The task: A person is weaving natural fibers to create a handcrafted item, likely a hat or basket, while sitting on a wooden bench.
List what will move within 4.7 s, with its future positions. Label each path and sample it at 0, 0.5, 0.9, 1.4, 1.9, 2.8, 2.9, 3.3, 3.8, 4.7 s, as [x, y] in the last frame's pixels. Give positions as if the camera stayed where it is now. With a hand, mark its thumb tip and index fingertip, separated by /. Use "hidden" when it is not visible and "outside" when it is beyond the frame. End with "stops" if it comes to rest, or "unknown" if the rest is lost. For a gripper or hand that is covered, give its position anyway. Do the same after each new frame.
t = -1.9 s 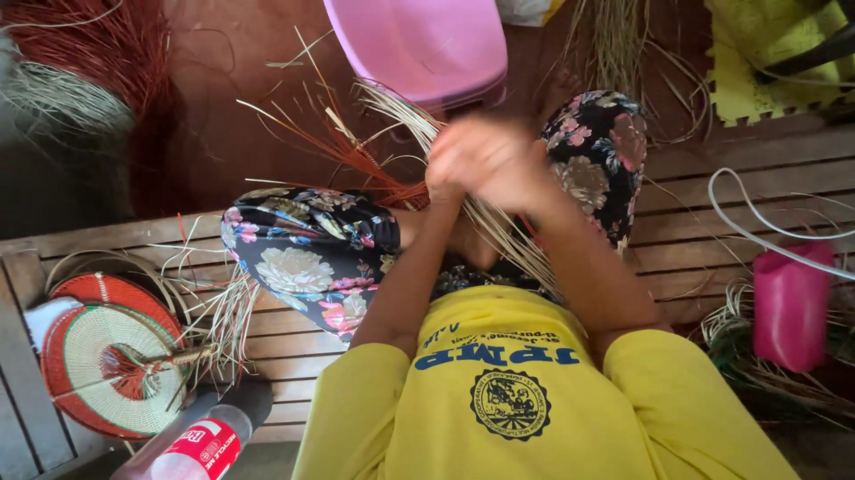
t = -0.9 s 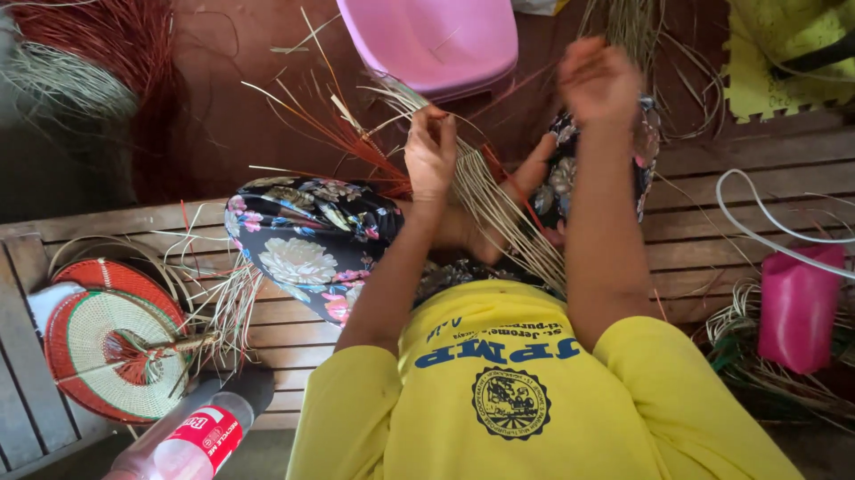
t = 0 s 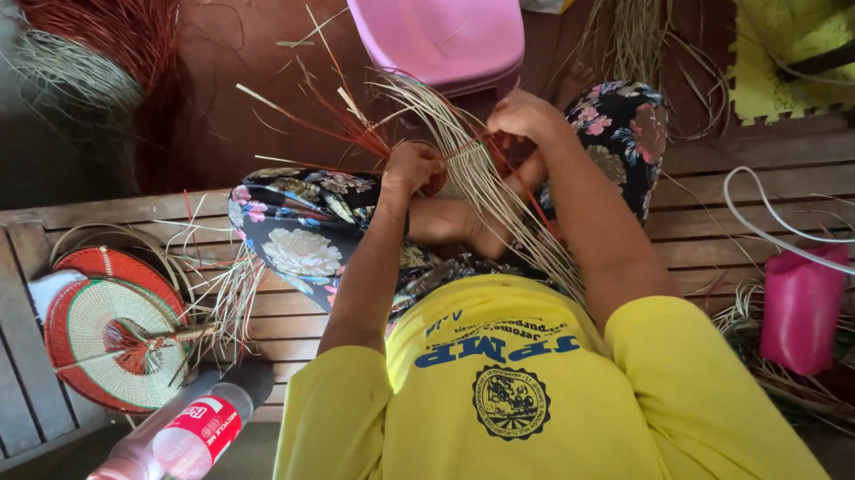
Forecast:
left hand: [443, 163]/[440, 165] [444, 165]/[442, 160] [443, 162]/[441, 159] [443, 165]/[440, 168] [443, 164]/[440, 168] [220, 178]/[226, 171] [223, 198]/[217, 190] [269, 258]/[268, 250] [437, 154]/[429, 141] [436, 161]/[435, 143]
right hand: [493, 129]/[494, 136] [481, 133]/[487, 130] [468, 149]/[468, 116] [487, 144]/[476, 117] [492, 130]/[492, 136] [486, 131]/[494, 120] [484, 130]/[492, 122] [483, 135]/[487, 145] [467, 178]/[460, 169] [447, 171]/[458, 166]

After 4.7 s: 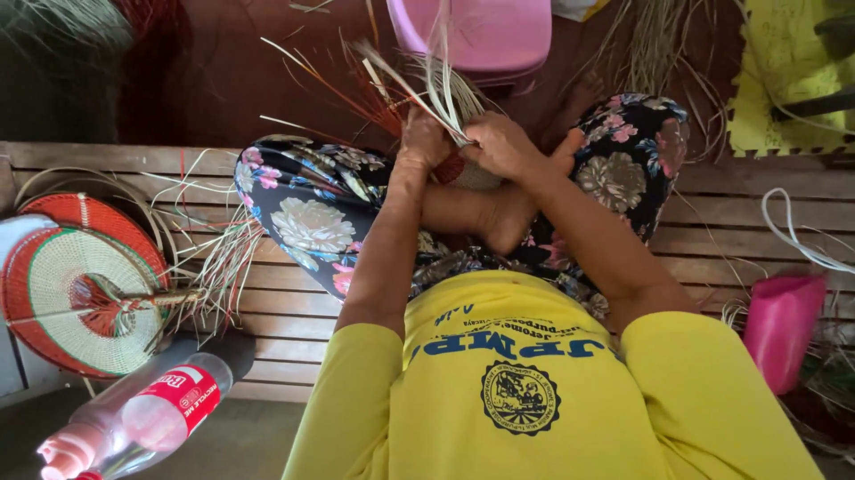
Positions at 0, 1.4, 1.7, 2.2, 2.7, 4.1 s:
partly woven red and cream fan with loose fiber ends: [461, 149] [474, 154] [480, 158] [479, 151] stops
left hand: [445, 143]/[446, 124] [458, 141]/[453, 132] [456, 130]/[449, 129] [457, 139]/[452, 132] [457, 144]/[451, 139] [461, 146]/[459, 147]
right hand: [461, 150]/[473, 146] [469, 139]/[486, 138] [470, 144]/[486, 141] [471, 124]/[486, 130] [472, 129]/[484, 126] [471, 132]/[487, 130]

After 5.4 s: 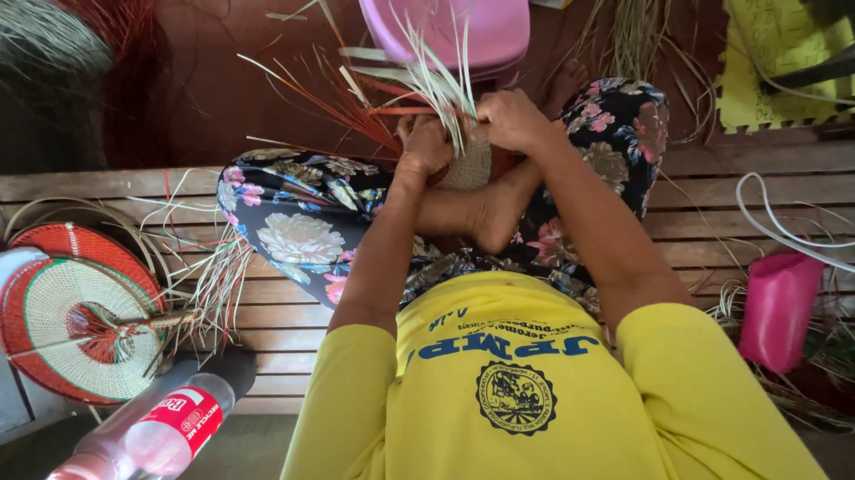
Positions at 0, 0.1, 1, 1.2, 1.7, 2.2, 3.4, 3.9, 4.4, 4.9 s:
right hand: [470, 140]/[490, 138] [462, 122]/[475, 123] [464, 127]/[489, 124] [469, 150]/[494, 140] [467, 135]/[491, 129] [461, 119]/[477, 118] [473, 131]/[479, 133] [473, 125]/[490, 125] [473, 147]/[492, 148] [470, 129]/[478, 127]

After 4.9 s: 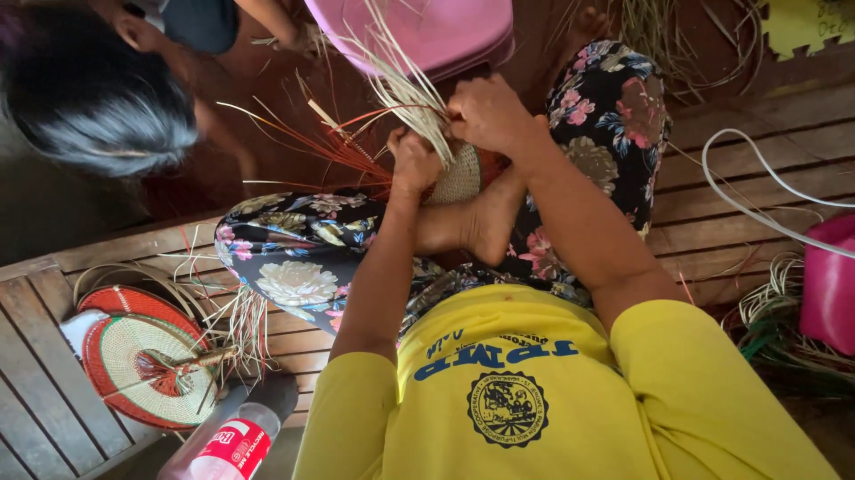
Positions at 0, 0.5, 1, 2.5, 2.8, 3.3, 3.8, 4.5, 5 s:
left hand: [446, 144]/[442, 140] [442, 148]/[446, 142] [433, 145]/[439, 142] [424, 148]/[429, 153] [425, 146]/[431, 146] [425, 147]/[435, 148] [431, 146]/[439, 149] [420, 115]/[419, 117] [434, 141]/[444, 136]
right hand: [449, 128]/[458, 125] [452, 128]/[454, 126] [467, 146]/[471, 138] [456, 105]/[458, 107] [459, 122]/[461, 120] [451, 108]/[462, 112] [470, 110]/[472, 113] [466, 107]/[470, 106] [472, 144]/[478, 140]

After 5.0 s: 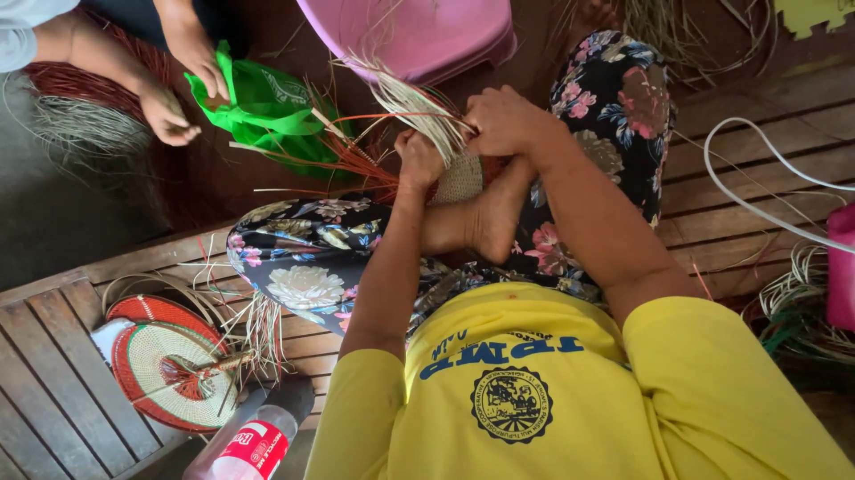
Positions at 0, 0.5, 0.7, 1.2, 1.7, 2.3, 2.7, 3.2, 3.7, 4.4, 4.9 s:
left hand: [437, 145]/[447, 140] [440, 143]/[449, 130] [443, 145]/[449, 135] [443, 150]/[447, 134] [447, 141]/[449, 129] [446, 152]/[450, 134] [457, 143]/[444, 143] [455, 146]/[442, 144] [451, 137]/[445, 140] [445, 126]/[440, 120] [458, 131]/[462, 124]
right hand: [470, 149]/[477, 145] [463, 125]/[468, 126] [453, 115]/[458, 115] [468, 128]/[469, 123] [467, 135]/[466, 124] [466, 122]/[466, 118] [457, 126]/[474, 120] [462, 138]/[472, 129] [427, 113]/[433, 116] [415, 172]/[447, 145] [427, 159]/[456, 144]

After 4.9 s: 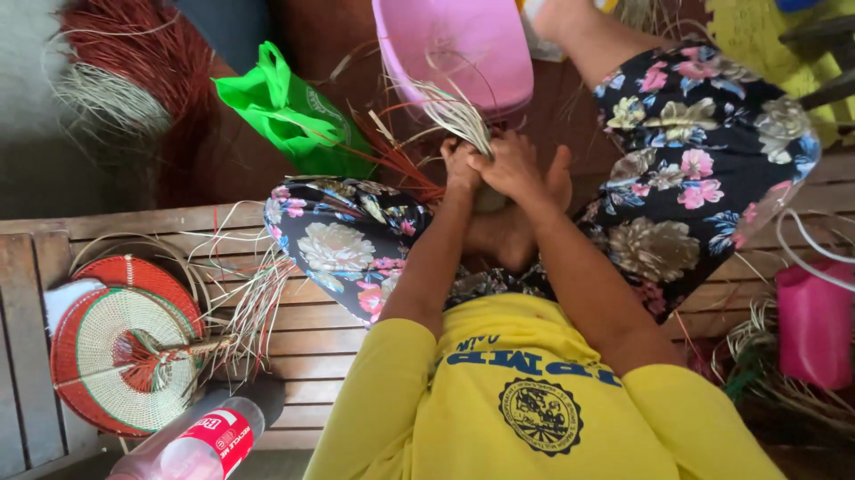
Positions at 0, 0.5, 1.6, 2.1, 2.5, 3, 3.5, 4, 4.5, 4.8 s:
partly woven red and cream fan with loose fiber ends: [486, 180] [481, 176] [473, 166] [476, 162] [475, 176] [461, 179] [469, 171] stops
left hand: [483, 156]/[486, 153] [482, 162]/[480, 154] [375, 56]/[369, 63] [425, 56]/[423, 56] [487, 153]/[487, 149] [448, 133]/[450, 133] [476, 142]/[478, 127] [476, 133]/[469, 114] [508, 186]/[513, 174] [514, 200]/[515, 168]
right hand: [469, 157]/[492, 154] [467, 148]/[477, 150] [579, 282]/[552, 279] [640, 303]/[623, 301] [507, 128]/[500, 134] [476, 156]/[475, 150] [474, 145]/[465, 136] [475, 149]/[461, 135] [496, 111]/[497, 100] [566, 53]/[559, 67]

